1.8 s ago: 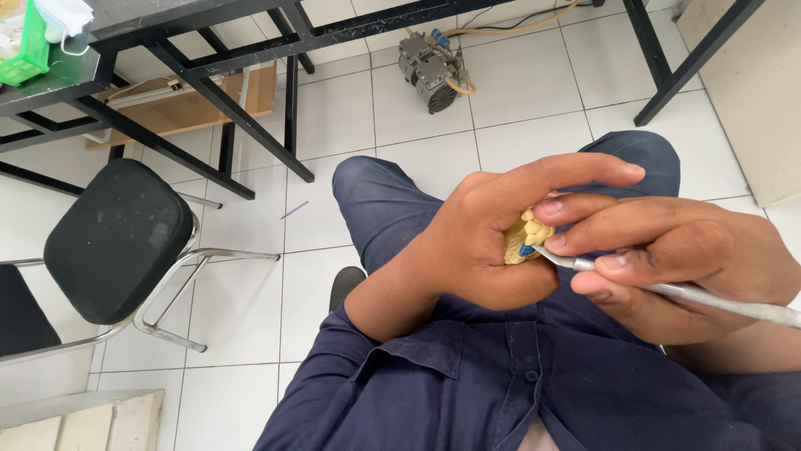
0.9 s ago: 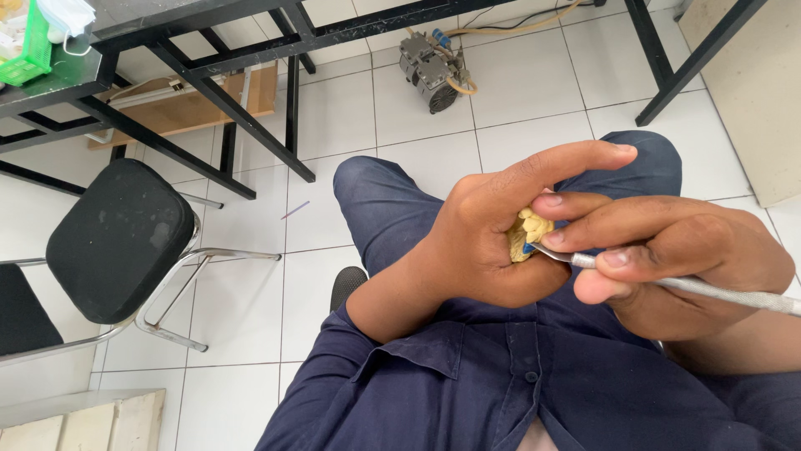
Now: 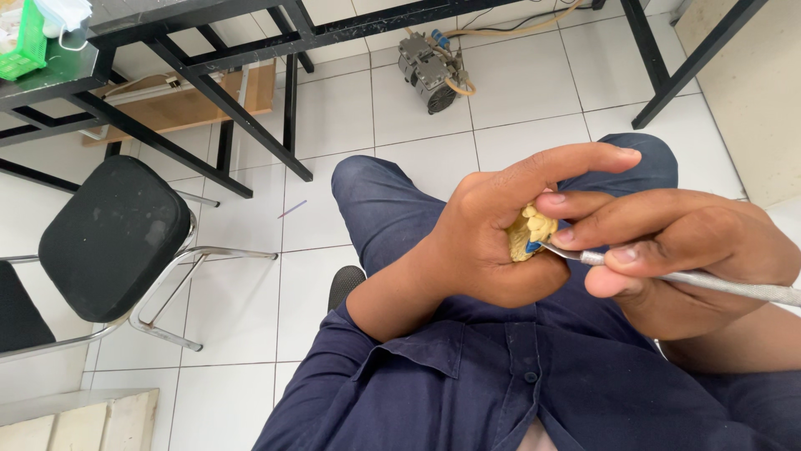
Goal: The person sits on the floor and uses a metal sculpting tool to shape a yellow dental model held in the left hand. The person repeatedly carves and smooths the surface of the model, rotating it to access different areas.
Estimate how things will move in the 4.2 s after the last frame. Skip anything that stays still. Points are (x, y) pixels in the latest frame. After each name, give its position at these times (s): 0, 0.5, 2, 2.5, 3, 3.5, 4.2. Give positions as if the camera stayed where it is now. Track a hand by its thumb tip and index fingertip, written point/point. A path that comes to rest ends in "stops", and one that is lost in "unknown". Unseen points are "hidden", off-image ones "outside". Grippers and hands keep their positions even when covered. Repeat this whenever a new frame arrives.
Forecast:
yellow dental model with blue wax tooth: (531, 232) (532, 231) (503, 193) (467, 171) (488, 222) (495, 229) (499, 229)
silver metal carving knife: (678, 276) (675, 275) (729, 146) (698, 87) (657, 239) (663, 274) (657, 272)
left hand: (551, 243)/(607, 163) (562, 237)/(605, 153) (536, 219)/(563, 148) (481, 180)/(465, 145) (505, 215)/(496, 200) (511, 209)/(511, 199) (514, 206)/(521, 198)
right hand: (590, 280)/(624, 246) (588, 281)/(613, 244) (674, 146)/(682, 116) (725, 124)/(704, 93) (619, 260)/(630, 217) (588, 272)/(608, 245) (578, 260)/(610, 238)

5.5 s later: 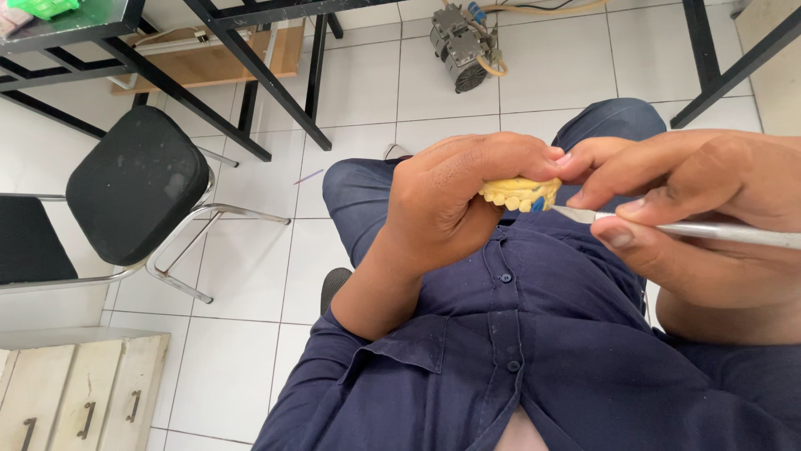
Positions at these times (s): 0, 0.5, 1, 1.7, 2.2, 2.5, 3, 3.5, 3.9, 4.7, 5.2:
yellow dental model with blue wax tooth: (521, 193) (524, 193) (526, 191) (498, 191) (507, 196) (500, 197) (497, 192) (496, 185) (497, 185) (495, 176) (501, 167)
silver metal carving knife: (688, 229) (682, 227) (687, 227) (673, 172) (653, 151) (660, 147) (672, 214) (676, 222) (670, 212) (675, 207) (668, 206)
left hand: (513, 178)/(545, 161) (516, 177)/(549, 161) (509, 180)/(546, 166) (514, 192)/(517, 171) (517, 200)/(524, 180) (512, 205)/(523, 185) (499, 201)/(541, 183) (487, 194)/(535, 188) (488, 194)/(529, 192) (484, 187)/(526, 176) (489, 173)/(530, 161)
right hand: (613, 216)/(642, 202) (607, 215)/(637, 194) (605, 210)/(634, 208) (641, 191)/(631, 165) (644, 152)/(626, 150) (636, 158)/(620, 158) (609, 232)/(622, 200) (604, 240)/(614, 205) (612, 226)/(612, 199) (604, 224)/(603, 206) (603, 231)/(601, 207)

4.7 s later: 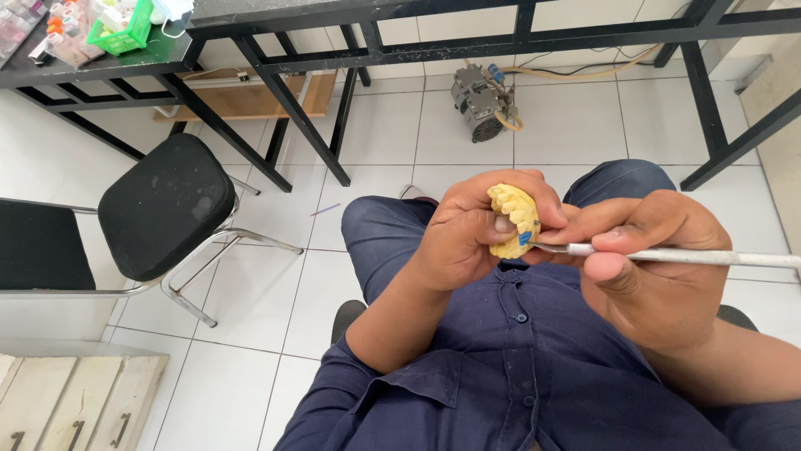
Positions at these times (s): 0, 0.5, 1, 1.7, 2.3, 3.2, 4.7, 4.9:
yellow dental model with blue wax tooth: (514, 219) (519, 212) (515, 216) (517, 211) (602, 197) outside (744, 111) (646, 100)
silver metal carving knife: (670, 256) (663, 254) (676, 246) (661, 245) (763, 266) outside outside outside
left hand: (504, 228)/(541, 221) (509, 216)/(545, 208) (506, 224)/(543, 218) (503, 221)/(541, 211) (580, 205)/(632, 205) outside (744, 133)/(792, 88) (656, 105)/(675, 65)
right hand: (609, 266)/(608, 251) (608, 272)/(606, 252) (622, 255)/(618, 236) (605, 249)/(608, 235) (694, 259)/(701, 247) outside outside outside

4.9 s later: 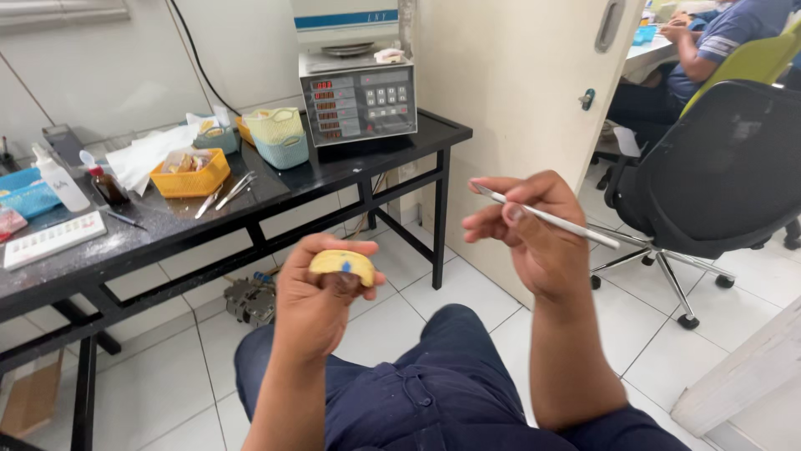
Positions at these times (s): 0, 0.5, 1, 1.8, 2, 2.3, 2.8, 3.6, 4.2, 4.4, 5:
yellow dental model with blue wax tooth: (342, 266) (314, 311) (331, 333) (305, 417) (320, 405) (326, 400) stops
silver metal carving knife: (544, 215) (459, 238) (426, 283) (429, 389) (416, 395) (420, 384) (415, 387) (410, 390) stops
left hand: (346, 267)/(344, 245) (317, 313)/(306, 291) (333, 332)/(316, 327) (312, 401)/(304, 399) (327, 395)/(322, 386) (336, 391)/(317, 380) stops
right hand: (521, 205)/(516, 198) (434, 238)/(426, 229) (430, 279)/(370, 289) (397, 389)/(392, 367) (375, 412)/(382, 376) (371, 398)/(385, 372) (365, 403)/(379, 377) (358, 407)/(375, 376) (354, 408)/(369, 378) stops

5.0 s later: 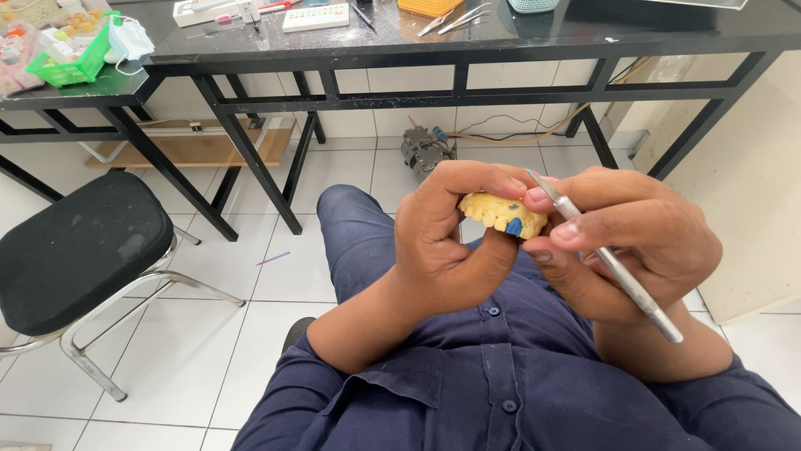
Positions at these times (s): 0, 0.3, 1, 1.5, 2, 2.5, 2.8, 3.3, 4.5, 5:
yellow dental model with blue wax tooth: (503, 214) (502, 213) (506, 182) (495, 182) (554, 173) (562, 165) (564, 153) (573, 208) (533, 191) (527, 201)
silver metal carving knife: (605, 256) (604, 254) (607, 218) (580, 222) (656, 216) (780, 255) outside outside (689, 279) (683, 297)
left hand: (520, 214)/(508, 193) (521, 215)/(507, 193) (523, 204)/(516, 154) (519, 203)/(505, 163) (562, 196)/(562, 149) (565, 166)/(569, 118) (563, 174)/(560, 126) (582, 207)/(582, 179) (549, 197)/(541, 162) (544, 200)/(531, 175)
right hand: (531, 243)/(567, 219) (527, 239)/(566, 218) (545, 202)/(571, 179) (522, 210)/(547, 193) (602, 202)/(616, 185) (791, 227)/outside outside (778, 216)/outside (611, 234)/(645, 224) (593, 257)/(636, 237)

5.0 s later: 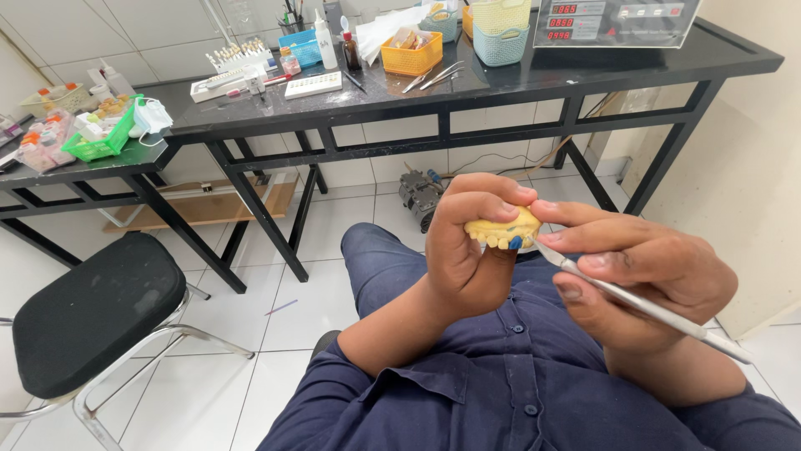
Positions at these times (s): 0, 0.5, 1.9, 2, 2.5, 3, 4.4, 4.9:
yellow dental model with blue wax tooth: (503, 231) (497, 229) (506, 236) (505, 236) (504, 243) (502, 249) stops
silver metal carving knife: (638, 302) (635, 316) (626, 300) (626, 301) (628, 309) (630, 317) (639, 320) (638, 322)
left hand: (518, 229)/(503, 209) (508, 232)/(502, 199) (506, 237)/(523, 215) (506, 239)/(523, 218) (513, 248)/(526, 227) (511, 261)/(522, 236) stops
right hand: (562, 274)/(593, 254) (552, 281)/(587, 265) (549, 268)/(587, 256) (549, 269)/(587, 258) (547, 279)/(586, 267) (548, 287)/(586, 276) stops

